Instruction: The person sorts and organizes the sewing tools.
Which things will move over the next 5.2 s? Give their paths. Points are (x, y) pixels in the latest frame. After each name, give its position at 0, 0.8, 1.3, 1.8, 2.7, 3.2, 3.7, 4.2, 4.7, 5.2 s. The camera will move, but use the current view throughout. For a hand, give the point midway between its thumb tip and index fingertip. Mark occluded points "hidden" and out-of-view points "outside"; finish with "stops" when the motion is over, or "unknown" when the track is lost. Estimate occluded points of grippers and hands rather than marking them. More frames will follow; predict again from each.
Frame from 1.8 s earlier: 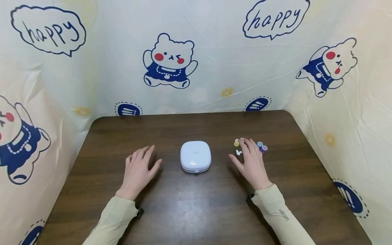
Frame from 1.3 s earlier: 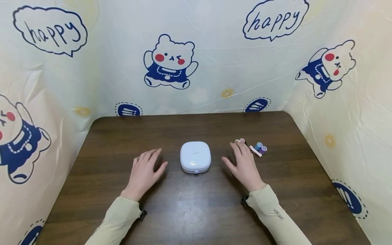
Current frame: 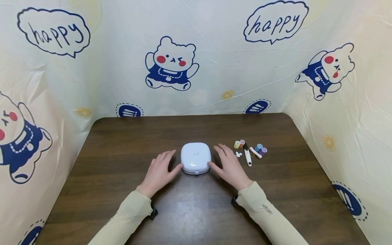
left hand: (173, 158) (182, 157) stops
right hand: (206, 155) (196, 157) (194, 157) (193, 157) (192, 157) (192, 156) (194, 155) (198, 152) (202, 142) (203, 134)

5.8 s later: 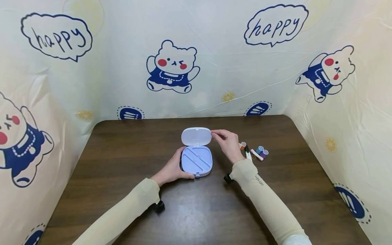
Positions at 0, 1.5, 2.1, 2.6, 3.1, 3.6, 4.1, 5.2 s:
lavender divider tray: (197, 160) (197, 160) (197, 160) (196, 161) (196, 161) (197, 161) (198, 159) (214, 156)
right hand: (206, 133) (204, 145) (197, 162) (196, 165) (196, 164) (196, 163) (199, 162) (214, 159)

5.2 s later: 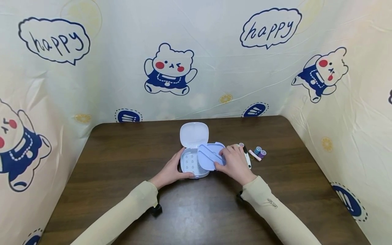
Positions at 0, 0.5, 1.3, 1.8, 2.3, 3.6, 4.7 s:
lavender divider tray: (212, 156) (225, 152) (249, 145) (249, 141) (238, 136) (222, 137) (222, 137)
right hand: (212, 160) (226, 156) (249, 150) (249, 145) (238, 139) (221, 139) (221, 139)

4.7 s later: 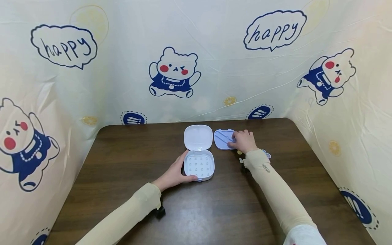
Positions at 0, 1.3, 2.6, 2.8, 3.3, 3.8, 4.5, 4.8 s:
right hand: (225, 141) (236, 146) (259, 153) (261, 154) (265, 157) stops

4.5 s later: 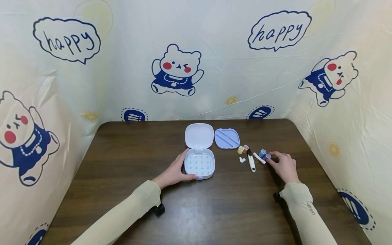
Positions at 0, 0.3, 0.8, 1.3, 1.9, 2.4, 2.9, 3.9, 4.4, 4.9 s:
purple thread spool: (267, 157) (268, 158) (268, 158) (264, 157) (253, 156) (245, 156) (236, 156) (221, 154) (216, 153) (211, 152)
right hand: (263, 157) (264, 158) (264, 158) (259, 156) (249, 156) (240, 156) (232, 155) (216, 153) (209, 153) (204, 153)

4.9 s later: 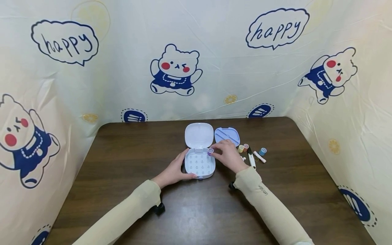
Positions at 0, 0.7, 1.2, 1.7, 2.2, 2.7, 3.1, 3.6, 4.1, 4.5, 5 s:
right hand: (204, 152) (201, 155) (201, 155) (201, 155) (202, 155) (205, 154) (210, 153) (218, 153) (227, 153) (236, 153) (248, 152)

